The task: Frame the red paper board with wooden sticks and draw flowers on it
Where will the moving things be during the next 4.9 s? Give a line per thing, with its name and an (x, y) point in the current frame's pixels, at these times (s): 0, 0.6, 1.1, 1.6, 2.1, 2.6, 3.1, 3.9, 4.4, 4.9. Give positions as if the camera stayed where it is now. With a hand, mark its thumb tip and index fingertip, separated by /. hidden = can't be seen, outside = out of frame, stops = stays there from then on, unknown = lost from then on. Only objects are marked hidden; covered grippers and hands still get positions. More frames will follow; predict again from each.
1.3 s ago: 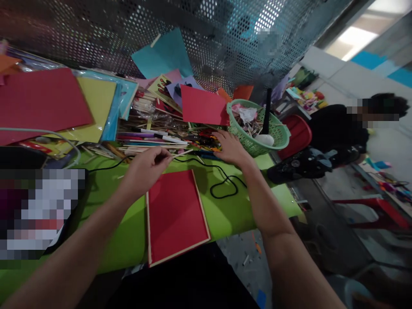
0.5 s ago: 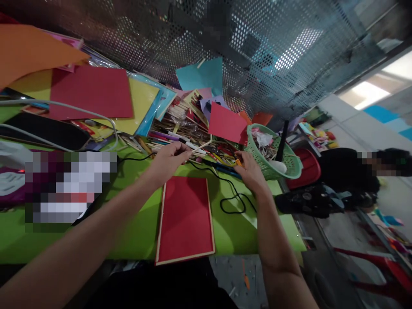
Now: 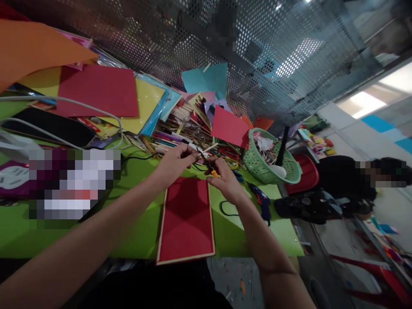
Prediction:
left hand: (199, 156)/(196, 158) (197, 158)/(194, 160) (199, 160)/(196, 163) (198, 161)/(194, 166) (197, 162)/(192, 166) (200, 160)/(193, 168) (200, 161)/(191, 169) stops
right hand: (207, 178)/(205, 165) (204, 177)/(202, 166) (206, 175)/(206, 171) (206, 177)/(204, 172) (205, 176)/(204, 173) (205, 176)/(202, 170) (205, 178)/(202, 172) (206, 178)/(202, 171) (205, 178)/(203, 171) (207, 178)/(206, 175)

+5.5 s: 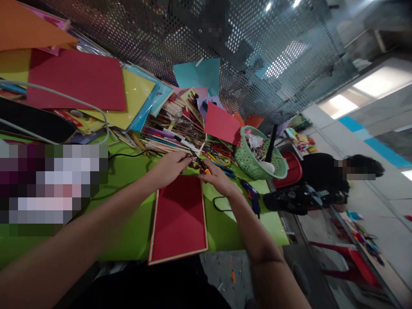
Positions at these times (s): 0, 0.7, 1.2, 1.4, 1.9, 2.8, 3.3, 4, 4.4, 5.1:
thin wooden stick: (192, 157) (194, 158) (196, 158) (196, 164) (183, 176) (185, 177) (187, 177) (187, 177) (187, 176) (183, 176)
orange-handled cutters: (204, 167) (214, 159) (221, 157) (229, 160) stops
left hand: (192, 159)/(184, 168) (191, 157)/(188, 167) (186, 163)/(197, 156) (187, 170)/(201, 157) (181, 161)/(180, 161) (171, 173)/(170, 174) (171, 173)/(169, 173) (171, 173)/(170, 174) (171, 173)/(170, 174) (166, 170)/(165, 171)
right hand: (199, 176)/(196, 169) (207, 165)/(209, 160) (218, 157)/(212, 149) (201, 169)/(195, 169) (201, 177)/(198, 179) (200, 175)/(198, 178) (205, 174)/(204, 177) (203, 176)/(202, 178) (203, 175)/(201, 177) (199, 178)/(199, 180)

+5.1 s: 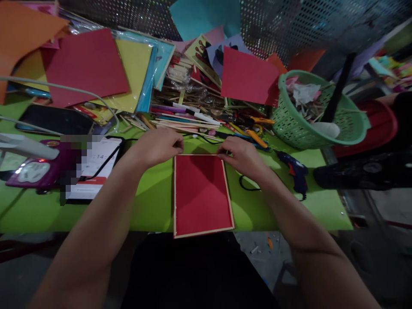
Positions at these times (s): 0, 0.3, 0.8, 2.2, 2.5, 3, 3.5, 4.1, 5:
thin wooden stick: (200, 154) (200, 153) (213, 138) (209, 127) (211, 128) (213, 130) (214, 131) (213, 132) (210, 130)
orange-handled cutters: (255, 129) (255, 129) (250, 124) (252, 125) (238, 136) (233, 138) (232, 139) (232, 139) (235, 134)
left hand: (179, 150)/(179, 151) (178, 152)/(179, 152) (201, 142)/(198, 148) (207, 132)/(212, 135) (208, 133)/(217, 132) (208, 136)/(219, 134) (208, 136)/(219, 134) (207, 138)/(219, 135) (206, 135)/(215, 134)
right hand: (219, 154)/(219, 156) (218, 152)/(219, 154) (233, 133)/(233, 127) (255, 139)/(238, 126) (233, 155)/(224, 132) (227, 157)/(223, 137) (226, 156)/(221, 137) (224, 156)/(222, 138) (229, 150)/(221, 136)

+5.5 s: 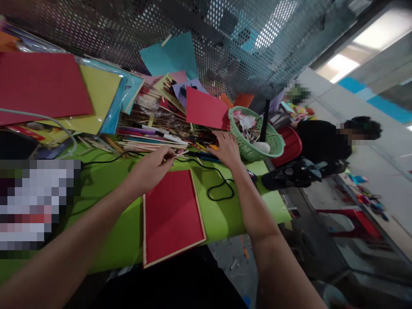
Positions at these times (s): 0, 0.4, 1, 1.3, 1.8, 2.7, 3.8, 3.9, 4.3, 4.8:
red paper board with stick frame: (173, 215) (173, 215) (173, 215) (173, 215) (173, 215) (173, 215) (164, 211) (161, 214) (156, 217) (168, 216)
thin wooden stick: (180, 154) (184, 159) (168, 175) (166, 174) (173, 173) (166, 167) (150, 164) stops
left hand: (173, 160)/(173, 161) (172, 166)/(182, 157) (162, 160)/(163, 162) (159, 165)/(159, 167) (156, 174)/(160, 174) (148, 166)/(148, 168) (148, 192)/(147, 185) (144, 205)/(143, 191) (137, 194)/(140, 186) (175, 183)/(178, 184)
right hand: (209, 146)/(212, 133) (192, 160)/(187, 157) (185, 172)/(182, 175) (183, 172)/(180, 175) (187, 167)/(184, 170) (197, 178)/(190, 183) (191, 213)/(190, 211) (185, 219)/(186, 216) (191, 221)/(190, 213) (255, 185)/(256, 181)

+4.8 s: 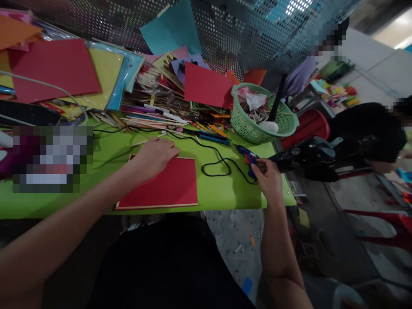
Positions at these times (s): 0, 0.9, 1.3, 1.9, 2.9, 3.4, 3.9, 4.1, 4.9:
red paper board with stick frame: (162, 184) (149, 172) stops
blue hot glue gun: (251, 160) (267, 145) (262, 127) (216, 138) (212, 149) (210, 148) (212, 143) (212, 137) (186, 132)
left hand: (169, 155)/(174, 158) (158, 151)/(156, 143) (134, 164)/(138, 160) (139, 188)/(145, 169) (141, 186)/(143, 169) unknown
right hand: (253, 164)/(257, 161) (267, 159)/(272, 149) (249, 150)/(252, 137) (216, 146)/(214, 150) (208, 156)/(214, 158) (209, 155)/(209, 156) (211, 152)/(211, 148) (212, 146)/(207, 140) (214, 134)/(214, 132)

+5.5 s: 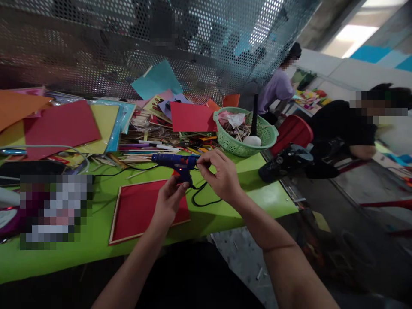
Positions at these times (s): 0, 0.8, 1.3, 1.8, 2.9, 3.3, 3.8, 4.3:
blue hot glue gun: (178, 164) (167, 165) (164, 168) (166, 173) (165, 168) (167, 166) stops
translucent glue stick: hidden hidden hidden hidden (223, 99) (202, 155) (194, 159) (194, 161)
left hand: (189, 183)/(187, 178) (181, 180)/(180, 176) (180, 179)/(176, 177) (180, 182)/(177, 180) (176, 180)/(178, 177) (176, 181)/(180, 175) (179, 182)/(180, 175) (181, 183)/(182, 178)
right hand: (200, 163)/(198, 167) (253, 214)/(260, 202) (253, 117)/(249, 117) unknown

